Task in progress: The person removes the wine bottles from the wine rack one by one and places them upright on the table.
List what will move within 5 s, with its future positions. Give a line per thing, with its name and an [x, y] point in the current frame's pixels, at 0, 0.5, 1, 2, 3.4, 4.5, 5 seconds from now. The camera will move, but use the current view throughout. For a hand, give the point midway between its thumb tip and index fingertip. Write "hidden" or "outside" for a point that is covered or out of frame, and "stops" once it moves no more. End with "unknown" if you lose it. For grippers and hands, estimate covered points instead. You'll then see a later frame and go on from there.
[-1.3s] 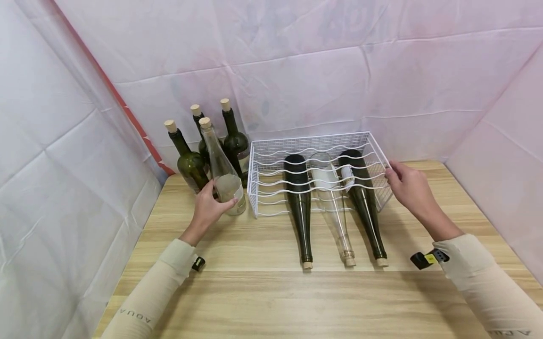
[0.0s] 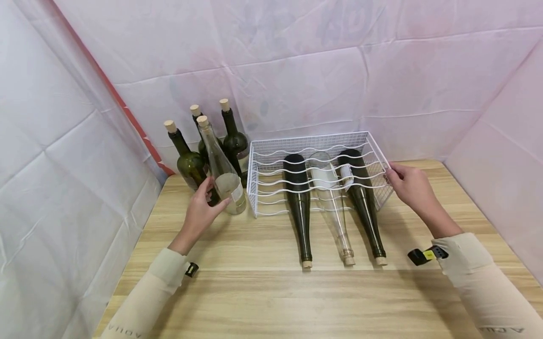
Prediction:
left hand: [226, 188] [223, 190] [240, 199] [286, 218] [311, 203] [315, 208] [316, 209]

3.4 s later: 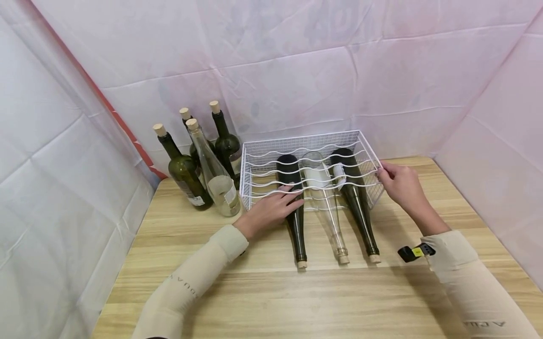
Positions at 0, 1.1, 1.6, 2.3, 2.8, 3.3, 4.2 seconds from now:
tall dark green wine bottle: [294, 203] [295, 209] [297, 212] [298, 215] [303, 220] [307, 223] [312, 228]
left hand: [305, 203] [308, 208] [310, 209] [311, 213] [318, 218] [324, 224] [331, 226]

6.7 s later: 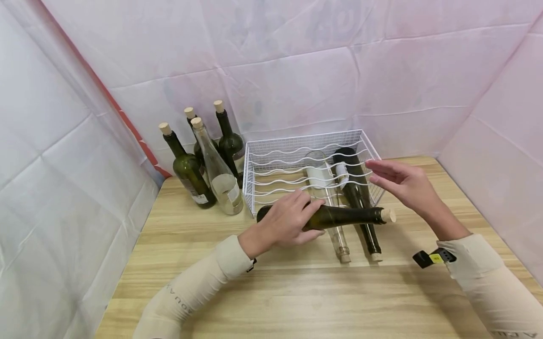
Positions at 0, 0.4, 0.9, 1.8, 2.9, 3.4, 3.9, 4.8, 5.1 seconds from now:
tall dark green wine bottle: [319, 218] [318, 212] [322, 209] [326, 205] [326, 201] [336, 198] [356, 188] [403, 184] [419, 184]
left hand: [334, 219] [333, 214] [334, 211] [336, 210] [336, 207] [336, 206] [336, 211] stops
right hand: [382, 172] [369, 183] [354, 198] [347, 203] [344, 200] [353, 188] [378, 170] [433, 152] [451, 147]

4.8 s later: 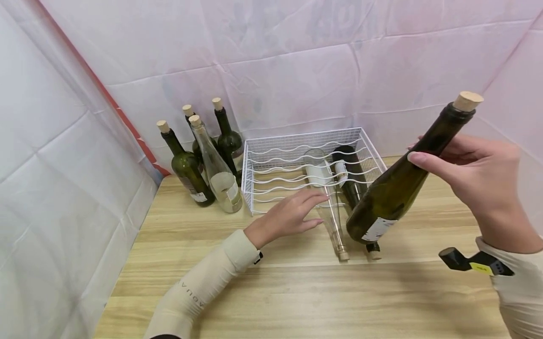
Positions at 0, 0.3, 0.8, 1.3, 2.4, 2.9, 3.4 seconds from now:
tall dark green wine bottle: [402, 183] [418, 182] [441, 180] [447, 170] [428, 151] [420, 138] hidden
left hand: [335, 210] [335, 210] [332, 205] [329, 200] [335, 192] [341, 194] unknown
right hand: [433, 150] [450, 145] [470, 142] [476, 136] [454, 116] [441, 105] unknown

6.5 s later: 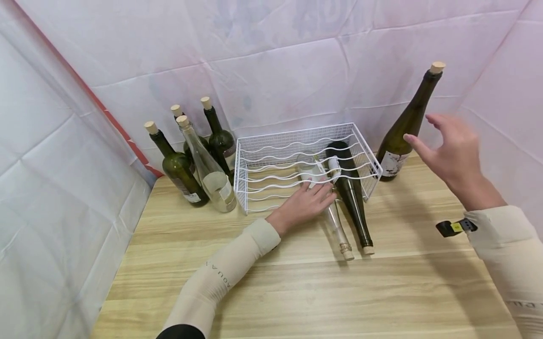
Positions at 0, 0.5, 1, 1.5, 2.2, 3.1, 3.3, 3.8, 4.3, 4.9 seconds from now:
clear glass wine bottle: [324, 197] [324, 198] [328, 204] [330, 210] [332, 215] [337, 217] [338, 216] [336, 208] [337, 204] [337, 203]
left hand: [338, 196] [338, 196] [342, 199] [344, 205] [345, 210] [349, 217] [350, 215] [346, 209] stops
right hand: [429, 124] [420, 136] [407, 147] [404, 152] [390, 164] [373, 187] [370, 193] [368, 201] [364, 206] [361, 210]

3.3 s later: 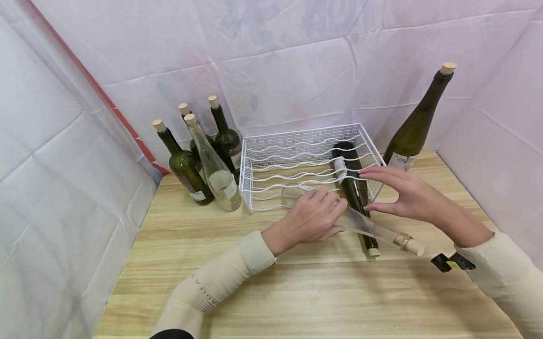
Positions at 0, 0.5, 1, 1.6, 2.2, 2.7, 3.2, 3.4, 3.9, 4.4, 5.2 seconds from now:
clear glass wine bottle: [344, 217] [342, 209] [343, 205] [343, 204] [347, 202] [359, 201] [372, 196] [382, 192] [412, 186] [436, 174] [457, 162]
left hand: [355, 217] [352, 210] [351, 206] [351, 206] [357, 205] [362, 209] [363, 210] [363, 212] [361, 208] [360, 202] [362, 199]
right hand: [376, 194] [375, 203] [370, 208] [368, 211] [365, 201] [376, 188] [392, 180] [404, 174] [441, 160] [466, 142] [493, 122]

